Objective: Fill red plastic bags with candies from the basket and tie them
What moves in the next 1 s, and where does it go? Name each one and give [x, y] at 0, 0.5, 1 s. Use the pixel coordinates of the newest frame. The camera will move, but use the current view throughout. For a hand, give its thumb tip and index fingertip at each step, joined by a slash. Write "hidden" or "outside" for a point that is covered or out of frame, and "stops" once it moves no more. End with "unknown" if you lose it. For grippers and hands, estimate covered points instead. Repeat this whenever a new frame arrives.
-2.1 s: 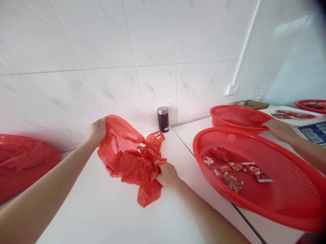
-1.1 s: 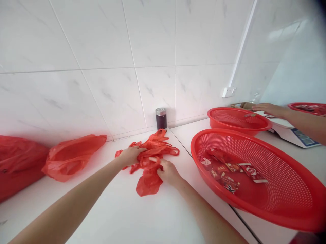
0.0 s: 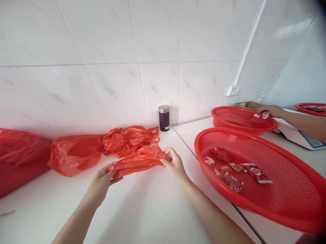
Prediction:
small red plastic bag with handles: [139, 161] [148, 161] [142, 185]
left hand: [122, 166]/[126, 163] [108, 178]/[109, 176] [131, 190]/[133, 195]
right hand: [161, 158]/[162, 153] [172, 149]/[173, 150] [128, 230]/[124, 234]

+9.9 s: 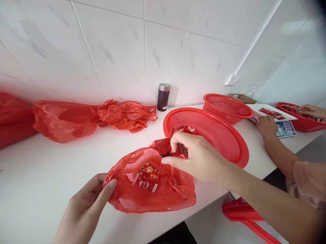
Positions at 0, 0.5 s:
right hand: [163, 160]/[176, 155] [167, 183]/[165, 182]

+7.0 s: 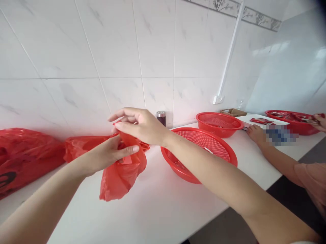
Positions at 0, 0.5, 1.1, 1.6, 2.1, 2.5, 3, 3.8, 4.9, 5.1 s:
small red plastic bag with handles: [122, 171] [130, 183] [128, 183] [123, 186] [114, 191] [113, 197] [120, 196] [118, 196] [99, 186] [99, 184]
left hand: [135, 143]/[130, 143] [127, 138]/[124, 151] [118, 161]/[126, 157] [113, 166]/[121, 155] unknown
right hand: [121, 126]/[111, 122] [135, 143]/[134, 142] [130, 150]/[124, 146] [121, 167]/[129, 170] [140, 178]/[149, 178] [127, 191]/[127, 185] [139, 192]/[137, 186] [136, 184]/[135, 173] [138, 200]/[142, 181] [126, 184]/[129, 171]

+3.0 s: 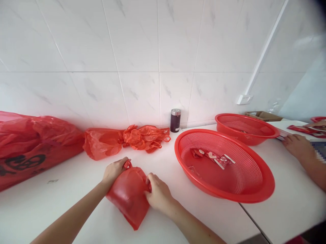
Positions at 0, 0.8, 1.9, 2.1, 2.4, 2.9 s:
small red plastic bag with handles: [129, 195] [127, 195] [111, 180] [111, 179] [114, 179] [127, 213]
left hand: [127, 166]/[128, 167] [126, 157]/[123, 167] [93, 165]/[95, 166] [96, 162]/[92, 158] [111, 176]/[108, 173] [119, 195]/[124, 189]
right hand: [149, 194]/[147, 187] [147, 186]/[146, 173] [147, 204]/[153, 182] [136, 183]/[139, 170] [125, 209]/[126, 206] [138, 167]/[136, 165]

